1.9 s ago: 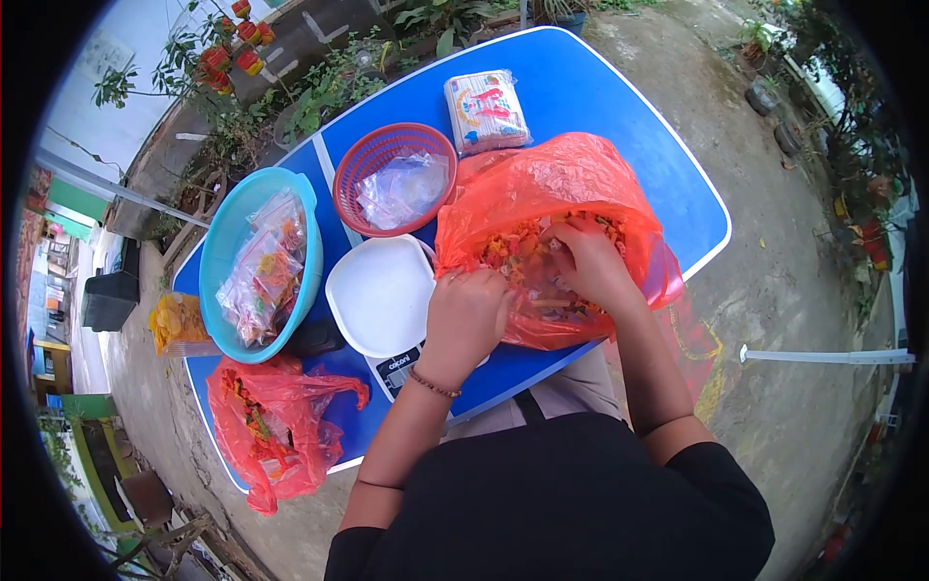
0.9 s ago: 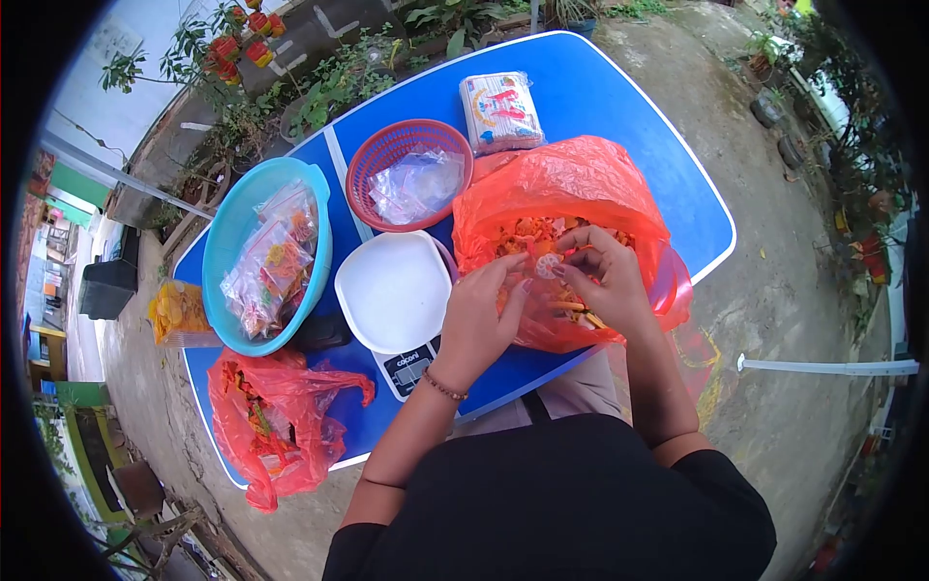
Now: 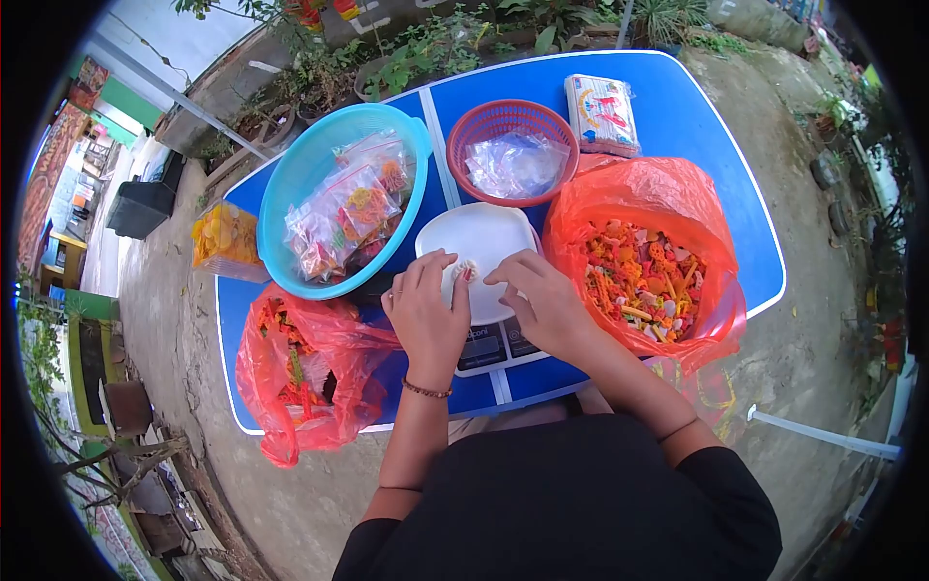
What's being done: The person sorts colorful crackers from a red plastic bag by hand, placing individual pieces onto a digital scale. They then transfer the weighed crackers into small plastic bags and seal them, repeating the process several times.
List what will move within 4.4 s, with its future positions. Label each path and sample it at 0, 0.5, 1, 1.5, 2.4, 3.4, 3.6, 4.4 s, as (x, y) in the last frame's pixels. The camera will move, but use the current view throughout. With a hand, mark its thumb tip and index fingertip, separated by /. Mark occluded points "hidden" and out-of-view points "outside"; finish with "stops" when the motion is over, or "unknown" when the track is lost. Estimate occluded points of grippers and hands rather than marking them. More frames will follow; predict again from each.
orange wheel-shaped cracker: hidden hidden hidden hidden (610, 274) (488, 254) stops
left hand: (463, 276)/(454, 261) (606, 302)/(613, 287) (613, 322)/(615, 298) (624, 318)/(628, 292) (595, 285)/(594, 269) (535, 297)/(536, 269) (599, 325)/(611, 304) (623, 345)/(628, 321)
right hand: (511, 299)/(491, 277) (615, 319)/(607, 292) (652, 317)/(645, 292) (658, 256)/(655, 240) (628, 287)/(628, 271) (586, 256)/(583, 241) (658, 286)/(649, 267) (658, 335)/(650, 309)

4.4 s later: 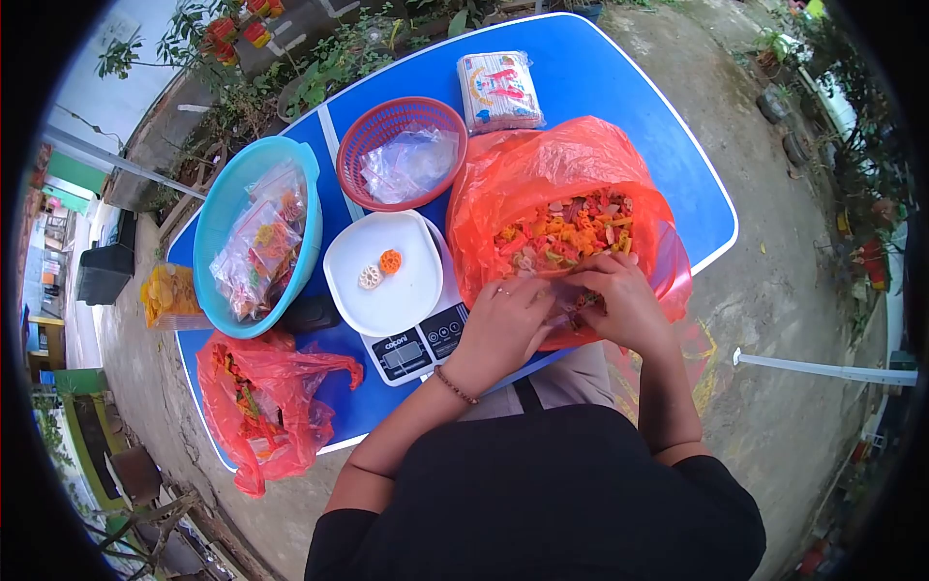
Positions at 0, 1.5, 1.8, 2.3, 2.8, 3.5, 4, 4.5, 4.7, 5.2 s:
large red plastic bag of crackers: (562, 232) (562, 232) (560, 232) (550, 215) (551, 224) (551, 235) stops
left hand: (550, 328)/(550, 302) (532, 318)/(528, 279) (527, 312)/(517, 261) (499, 252)/(489, 209) (488, 286)/(457, 253) (490, 327)/(466, 275) (506, 336)/(501, 293) (506, 302)/(509, 285) (507, 294)/(513, 277) (528, 296)/(525, 286)
right hand: (590, 310)/(575, 285) (594, 262)/(585, 246) (592, 266)/(591, 256) (578, 165)/(569, 152) (512, 273)/(493, 256) (514, 299)/(504, 283) (591, 266)/(579, 251) (592, 298)/(587, 292) (576, 295)/(566, 281) (573, 258)/(564, 235)

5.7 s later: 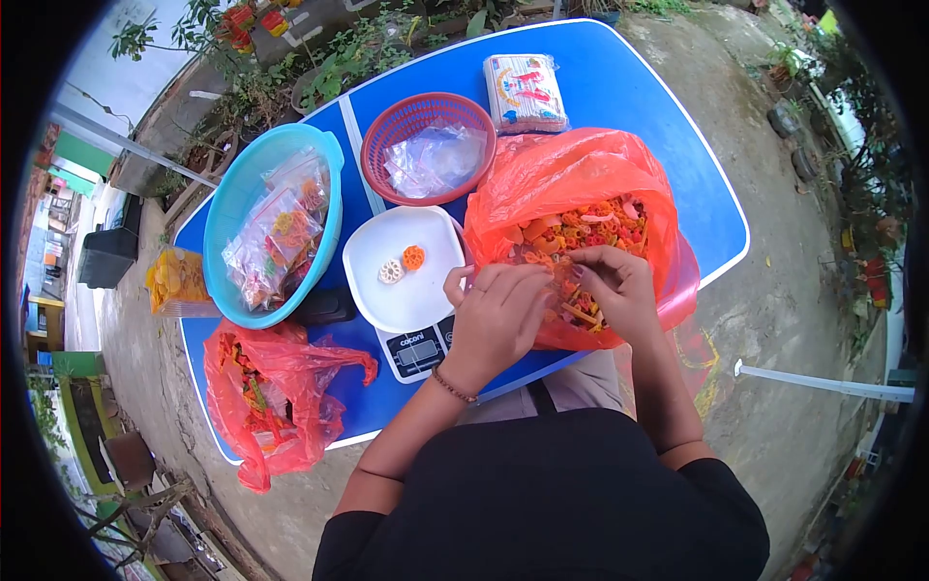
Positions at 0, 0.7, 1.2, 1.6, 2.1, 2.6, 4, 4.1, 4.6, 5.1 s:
light brown cracker: (566, 273) (405, 292) (415, 293) (415, 293) (415, 293) (415, 293) (415, 293) (415, 293) (415, 293) (421, 304)
small clear zip bag: hidden hidden hidden (416, 160) (414, 178) (430, 321) (434, 378) (433, 376) (411, 364) (409, 349)
left hand: (544, 301)/(546, 280) (397, 305)/(395, 291) (402, 214)/(405, 195) (406, 194)/(408, 176) (415, 220)/(403, 189) (432, 317)/(446, 304) (472, 394)/(456, 346) (468, 393)/(452, 346) (445, 377)/(425, 342) (434, 348)/(384, 323)
right hand: (574, 273)/(572, 265) (428, 295)/(409, 276) (444, 190)/(427, 171) (439, 179)/(446, 165) (436, 180)/(446, 174) (463, 306)/(449, 293) (488, 405)/(450, 387) (486, 409)/(442, 382) (443, 350)/(427, 341) (430, 312)/(420, 290)

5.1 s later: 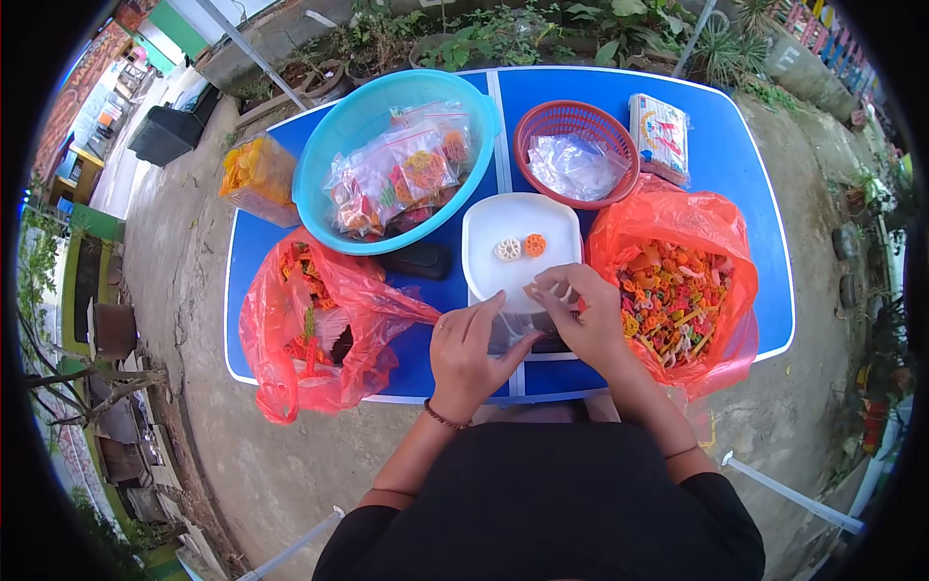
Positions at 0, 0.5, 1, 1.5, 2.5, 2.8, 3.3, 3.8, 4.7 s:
white wheel-shaped cracker: (507, 250) (507, 250) (507, 250) (507, 250) (530, 293) (538, 307) (538, 322) (545, 323) hidden
orange wheel-shaped cracker: (534, 245) (534, 245) (535, 293) hidden hidden (529, 323) (540, 335) (551, 348) (558, 343)
small clear zip bag: (511, 328) (512, 325) (515, 324) (497, 320) (515, 320) (533, 307) (541, 321) (547, 326) (554, 334)
left hand: (531, 335)/(500, 295) (543, 333)/(506, 286) (540, 328)/(507, 285) (530, 323)/(493, 277) (538, 329)/(515, 283) (538, 337)/(528, 299) (547, 342)/(546, 312) (549, 341)/(545, 313) (540, 321)/(542, 320)
right hand: (541, 301)/(542, 277) (550, 270)/(545, 249) (540, 299)/(546, 281) (532, 259)/(525, 235) (530, 319)/(529, 311) (561, 305)/(563, 294) (562, 322)/(561, 310) (571, 310)/(572, 295) (577, 329)/(582, 325)

